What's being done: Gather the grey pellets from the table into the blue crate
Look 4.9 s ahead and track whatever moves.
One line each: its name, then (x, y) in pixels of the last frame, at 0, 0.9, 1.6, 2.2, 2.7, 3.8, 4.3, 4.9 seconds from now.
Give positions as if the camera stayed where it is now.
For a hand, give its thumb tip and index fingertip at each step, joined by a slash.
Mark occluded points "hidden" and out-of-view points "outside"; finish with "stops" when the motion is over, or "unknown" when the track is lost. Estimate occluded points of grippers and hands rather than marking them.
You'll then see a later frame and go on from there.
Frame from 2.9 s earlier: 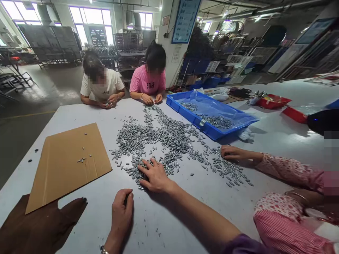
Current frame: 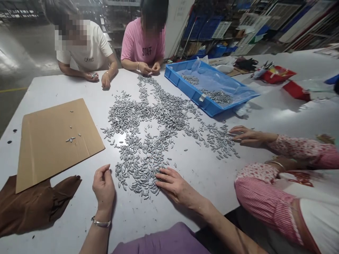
handful of grey pellets: (140, 176) (137, 177) (137, 179) (134, 173) (132, 182) (135, 183) (138, 180) (138, 180)
left hand: (108, 170)/(109, 167) (109, 170)/(110, 166) (110, 177)/(109, 174) (115, 176)/(115, 172) (110, 175)/(111, 172) (106, 174)/(106, 172) stops
right hand: (162, 187)/(154, 184) (151, 201)/(145, 197) (153, 194)/(148, 187) (135, 198)/(128, 190) (144, 183)/(137, 175) (156, 197)/(148, 190) (163, 179)/(159, 169) (166, 195)/(159, 185)

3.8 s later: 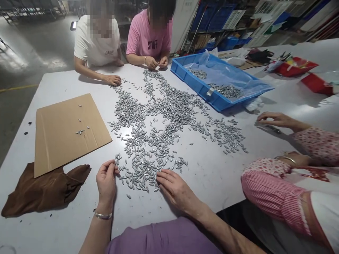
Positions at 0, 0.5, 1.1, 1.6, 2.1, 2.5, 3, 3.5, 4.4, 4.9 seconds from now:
right hand: (161, 186)/(153, 180) (167, 170)/(164, 161) (170, 184)/(163, 175) (136, 209)/(129, 196) (157, 172)/(152, 164) (154, 180)/(148, 171) (137, 204)/(131, 198) (145, 191)/(138, 184) (163, 165)/(156, 160) (183, 173)/(181, 160)

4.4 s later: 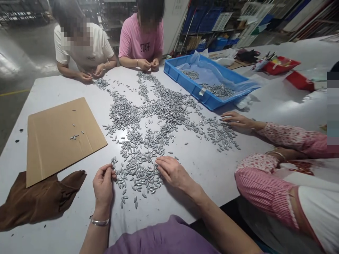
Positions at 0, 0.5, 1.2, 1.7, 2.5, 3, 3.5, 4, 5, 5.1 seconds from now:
handful of grey pellets: (141, 175) (143, 177) (139, 177) (140, 178) (140, 177) (135, 176) (129, 180) (120, 178) (113, 177) (112, 177)
right hand: (159, 167)/(152, 163) (180, 175)/(177, 161) (155, 182)/(150, 168) (163, 194)/(157, 170) (152, 187)/(149, 172) (142, 185)/(135, 172) (129, 189)/(124, 177) (145, 175)/(139, 170) (120, 210)/(119, 198) (120, 201)/(121, 200)

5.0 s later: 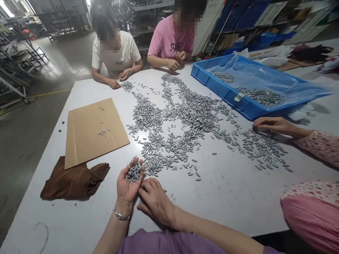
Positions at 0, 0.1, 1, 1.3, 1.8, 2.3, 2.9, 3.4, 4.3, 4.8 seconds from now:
handful of grey pellets: (134, 172) (134, 173) (134, 172) (134, 173) (134, 172) (133, 170) (142, 178) (137, 181) (140, 183) (141, 185)
left hand: (130, 168)/(132, 159) (130, 168)/(132, 161) (126, 166)/(131, 157) (126, 166)/(131, 157) (127, 166)/(131, 157) (126, 165)/(131, 156) (129, 170)/(138, 163) (119, 178)/(132, 170) (122, 188)/(130, 182) (115, 190)/(122, 178)
right hand: (138, 205)/(138, 194) (139, 197)/(139, 196) (146, 207)/(149, 198) (147, 200)/(152, 202) (162, 168)/(169, 177) (176, 160)/(165, 157) (158, 164)/(149, 161) (142, 169)/(139, 166) (138, 172)/(135, 170) (139, 173)/(134, 170)

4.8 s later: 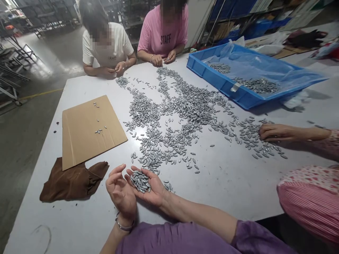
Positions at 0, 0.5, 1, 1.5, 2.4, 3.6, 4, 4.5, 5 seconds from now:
handful of grey pellets: (140, 181) (145, 171) (143, 173) (141, 176) (140, 175) (136, 175) (134, 175) (134, 172) (133, 172)
left hand: (113, 189)/(121, 177) (124, 169)/(129, 161) (128, 170)/(131, 162) (132, 169)/(134, 163) (132, 169)/(134, 163) (126, 169)/(129, 159) (125, 169)/(127, 160) (124, 168)/(127, 156) (124, 167)/(127, 156)
right hand: (139, 170)/(133, 168) (145, 161)/(139, 157) (146, 161)/(139, 157) (150, 163)/(141, 157) (162, 161)/(150, 155) (148, 162)/(140, 161) (146, 163)/(140, 162) (148, 162)/(140, 160) (148, 160)/(139, 159)

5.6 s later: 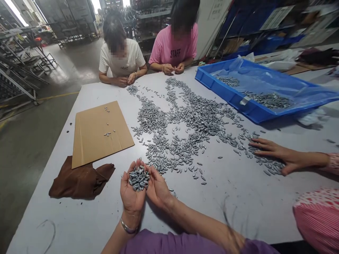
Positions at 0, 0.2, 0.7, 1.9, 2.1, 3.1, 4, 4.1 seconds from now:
left hand: (127, 172)/(132, 163) (126, 171)/(131, 163) (125, 171)/(128, 162) (122, 170)/(125, 161) (123, 170)/(126, 161) (126, 174)/(133, 167) stops
right hand: (150, 165)/(143, 163) (150, 165)/(143, 163) (148, 166)/(144, 162) (151, 168)/(143, 165) (151, 168)/(143, 165) (146, 170)/(140, 167) stops

